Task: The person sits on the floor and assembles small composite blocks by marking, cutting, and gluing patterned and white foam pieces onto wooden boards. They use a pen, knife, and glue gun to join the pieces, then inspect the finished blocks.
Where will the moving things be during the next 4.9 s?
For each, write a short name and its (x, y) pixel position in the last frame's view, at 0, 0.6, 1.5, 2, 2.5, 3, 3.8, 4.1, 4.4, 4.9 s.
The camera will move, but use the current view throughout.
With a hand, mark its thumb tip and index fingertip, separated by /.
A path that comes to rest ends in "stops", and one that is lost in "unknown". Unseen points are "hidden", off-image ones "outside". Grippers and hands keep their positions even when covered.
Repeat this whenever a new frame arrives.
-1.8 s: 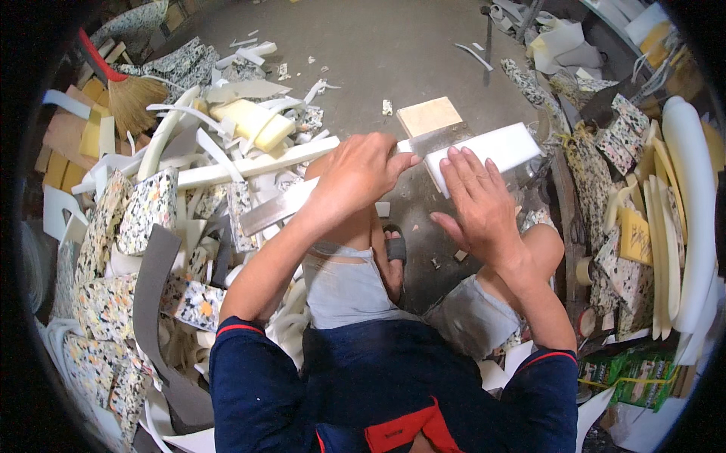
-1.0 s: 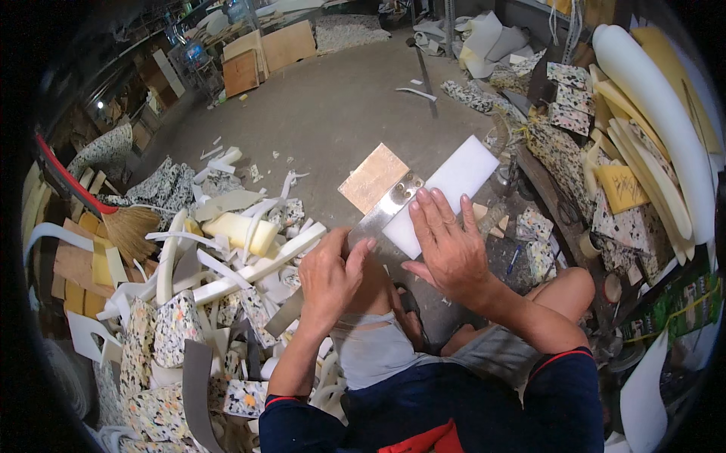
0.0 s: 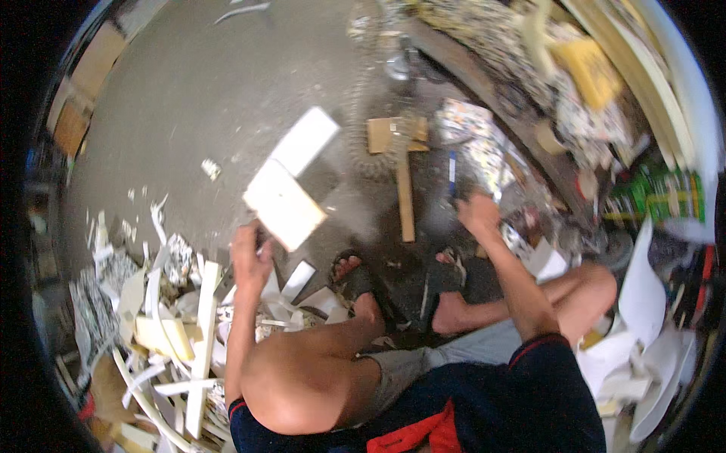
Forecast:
wooden board with metal bar: (281, 210) (308, 211) (310, 207) (310, 208) (310, 207) (310, 207) (296, 205) (296, 226) (302, 228) (303, 228)
white foam slab: (302, 145) (314, 162) stops
long knife with wooden handle: hidden (493, 217) (346, 207) (343, 199) (344, 204) (327, 191) (366, 229) (359, 208) (348, 216) (349, 218)
left hand: (268, 240)/(258, 223) (296, 235)/(289, 221) (298, 230)/(291, 214) (299, 231)/(292, 214) (298, 231)/(292, 215) (297, 231)/(291, 214) (287, 230)/(280, 213) (266, 239)/(270, 220) (274, 227)/(287, 212) (277, 225)/(288, 210)
right hand: (461, 205)/(478, 198) (486, 238)/(500, 229) (378, 236)/(379, 222) (380, 231)/(379, 222) (379, 229)/(375, 221) (366, 221)/(360, 209) (409, 266)/(405, 254) (396, 236)/(388, 219) (389, 231)/(380, 216) (385, 235)/(380, 222)

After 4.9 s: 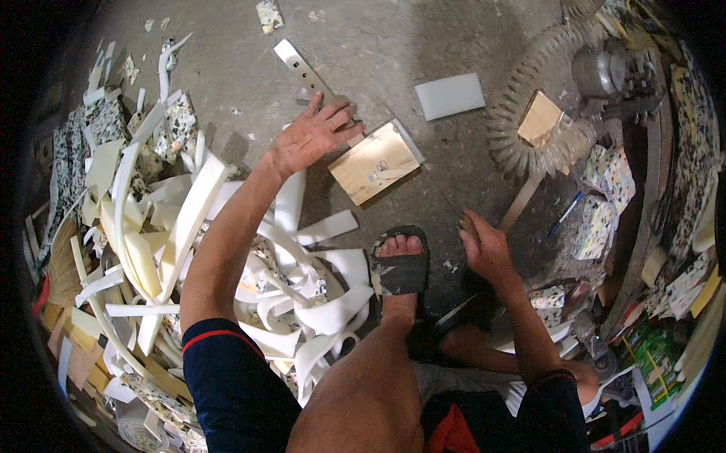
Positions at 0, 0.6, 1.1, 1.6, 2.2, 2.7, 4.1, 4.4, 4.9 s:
wooden board with metal bar: (368, 159) (367, 157) (364, 156) (355, 152) (241, 93) (324, 124) (322, 161) stops
white foam slab: (449, 96) (449, 96) (449, 96) (449, 96) (438, 100) (466, 72) (348, 97) (348, 96) (350, 104)
long knife with wooden handle: (448, 202) (422, 164) (447, 217) (466, 250) (451, 239) stops
left hand: (332, 135)/(359, 123) (332, 136)/(358, 124) (328, 135)/(354, 122) (314, 136)/(343, 122) (237, 151)/(240, 132) (297, 173)/(282, 103) (290, 181)/(291, 98) stops
right hand: (466, 234)/(468, 212) (449, 217)/(454, 197) (464, 260)/(471, 242) (489, 312)/(498, 292) (455, 100)/(448, 74) (511, 64)/(493, 37) (384, 65)/(365, 51) (385, 68)/(368, 53) (391, 75)/(376, 57)

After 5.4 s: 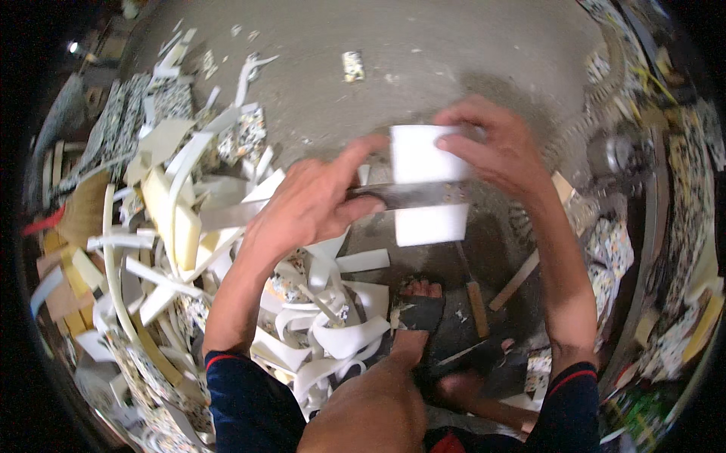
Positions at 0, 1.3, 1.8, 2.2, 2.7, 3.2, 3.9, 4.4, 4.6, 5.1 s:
wooden board with metal bar: (406, 195) (408, 186) (414, 190) (413, 203) (411, 206) (381, 145) (429, 116) stops
white foam slab: (428, 154) (424, 136) (438, 148) (444, 185) (438, 192) (428, 142) (462, 143) stops
long knife with wooden handle: (471, 281) (471, 281) (471, 281) (471, 281) (471, 281) (471, 281) (487, 228) (488, 195) (485, 181) (486, 220)
left hand: (373, 207)/(382, 141) (373, 206)/(394, 159) (382, 207)/(409, 168) (390, 214)/(374, 205) (381, 209)/(371, 199) (350, 197)/(340, 184) (386, 134)/(387, 116) (386, 135)/(387, 117) (386, 134)/(386, 118) (384, 132)/(379, 118)
right hand: (445, 143)/(446, 118) (462, 148)/(479, 149) (454, 165)/(476, 118) (452, 187)/(472, 124) (435, 196)/(447, 179) (465, 265)/(486, 247) (481, 265)/(491, 249) (483, 241)/(491, 228) (478, 225)/(488, 211) (485, 276)/(496, 261)

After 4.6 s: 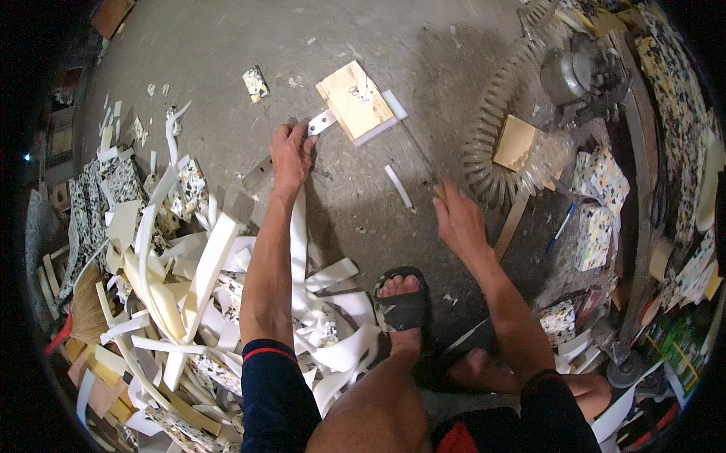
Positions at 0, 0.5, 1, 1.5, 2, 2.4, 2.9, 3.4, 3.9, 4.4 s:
wooden board with metal bar: (347, 104) (344, 104) (303, 140) (319, 145) (317, 146) (315, 146) (268, 160) (285, 161) (171, 217) (137, 232)
white foam slab: (378, 128) (378, 128) (334, 116) (341, 114) (318, 122) (296, 130) (265, 142) (312, 145) (142, 215) (120, 236)
long knife with wooden handle: (422, 156) (442, 196) (393, 198) (364, 169) (342, 150) (403, 213) (380, 327) stops
thin white foam sliver: (398, 186) (398, 186) (398, 186) (398, 186) (398, 186) (398, 186) (398, 186) (396, 196) (394, 204) hidden
small white foam offcut: (395, 104) (395, 104) (395, 104) (395, 104) (395, 104) (395, 104) (395, 104) (324, 141) (402, 192) hidden
left hand: (312, 138)/(306, 122) (308, 138)/(298, 126) (328, 182)/(329, 190) (349, 179)/(342, 193) (363, 179)/(342, 188) (356, 177)/(339, 186) (292, 232)/(291, 216) (303, 246)/(292, 224) (208, 265)/(199, 249) (173, 264)/(169, 246)
right hand: (437, 201)/(445, 182) (464, 252)/(473, 231) (415, 246)/(424, 216) (409, 221)/(412, 194) (398, 187)/(398, 163) (450, 258)/(452, 232) (413, 147)/(425, 120) (301, 160)/(314, 153) (407, 214)/(415, 201) (284, 295)/(281, 289)

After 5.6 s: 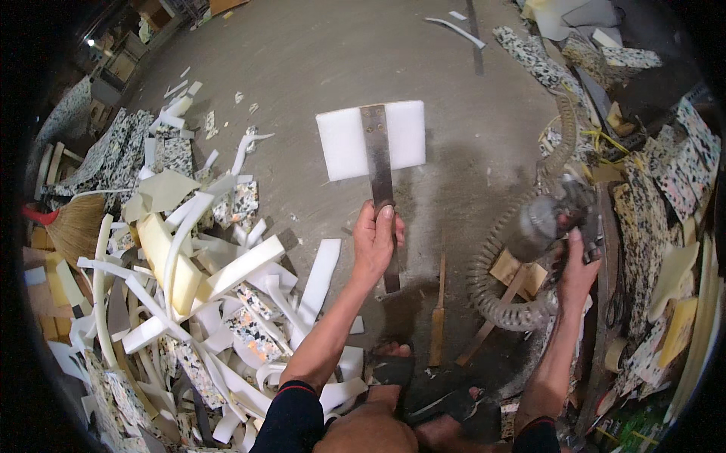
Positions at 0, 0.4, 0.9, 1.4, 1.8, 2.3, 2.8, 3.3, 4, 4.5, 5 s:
wooden board with metal bar: (378, 156) (389, 148) (369, 149) (377, 149) (376, 147) (367, 147) (377, 148) (372, 150) (361, 158) (375, 164) (379, 165)
white foam slab: (343, 144) (353, 138) (336, 143) (346, 142) (342, 138) (331, 138) (344, 136) (339, 142) (327, 151) (343, 155) (349, 156)
metal spray glue gun with coiled hose: (550, 221) (467, 218) (443, 218) (423, 235) (419, 244) (448, 236) (405, 264) (430, 255) (442, 258) (457, 231) (421, 259)
left hand: (388, 206)/(392, 213) (399, 200)/(402, 204) (385, 197)/(389, 203) (386, 199)/(389, 203) (383, 198)/(385, 200) (379, 194)/(382, 199) (385, 198)/(384, 200) (381, 197)/(384, 203) (374, 203)/(376, 209) (381, 209)/(381, 211) (383, 212)/(386, 217)
right hand: (578, 230)/(576, 232) (498, 215)/(482, 216) (465, 212)/(453, 225) (443, 239)/(442, 233) (437, 250)/(436, 248) (459, 236)/(459, 242) (420, 276)/(421, 258) (446, 269)/(448, 257) (465, 267)/(459, 264) (486, 230)/(473, 241) (449, 279)/(449, 262)

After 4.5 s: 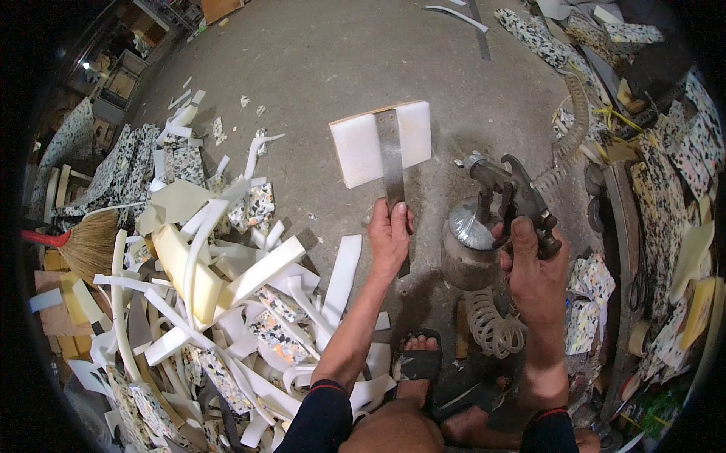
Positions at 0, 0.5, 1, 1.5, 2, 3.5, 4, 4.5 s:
wooden board with metal bar: (391, 156) (395, 157) (369, 174) (351, 213) (370, 214) (449, 242) (477, 255) (447, 244)
white foam slab: (357, 149) (364, 150) (340, 164) (327, 198) (350, 196) (441, 208) (480, 219) (452, 205)
metal spray glue gun with coiled hose: (483, 221) (447, 254) (542, 232) (588, 183) (591, 217) stops
speckled foam block: (590, 279) (590, 279) (590, 279) (590, 279) (590, 279) (601, 286) (528, 241) (485, 222)
left hand: (401, 202)/(401, 204) (403, 205)/(406, 210) (379, 222)/(382, 225) (352, 245)/(355, 239) (368, 250)/(356, 221) (437, 257)/(428, 232) (465, 274)/(461, 235) (445, 273)/(444, 228)
right hand: (513, 217)/(499, 230) (480, 271)/(477, 253) (557, 242)/(549, 238) (579, 193)/(591, 190) (572, 233)/(597, 226) (589, 313)/(619, 274) (524, 277)/(552, 229) (482, 261)/(511, 206)

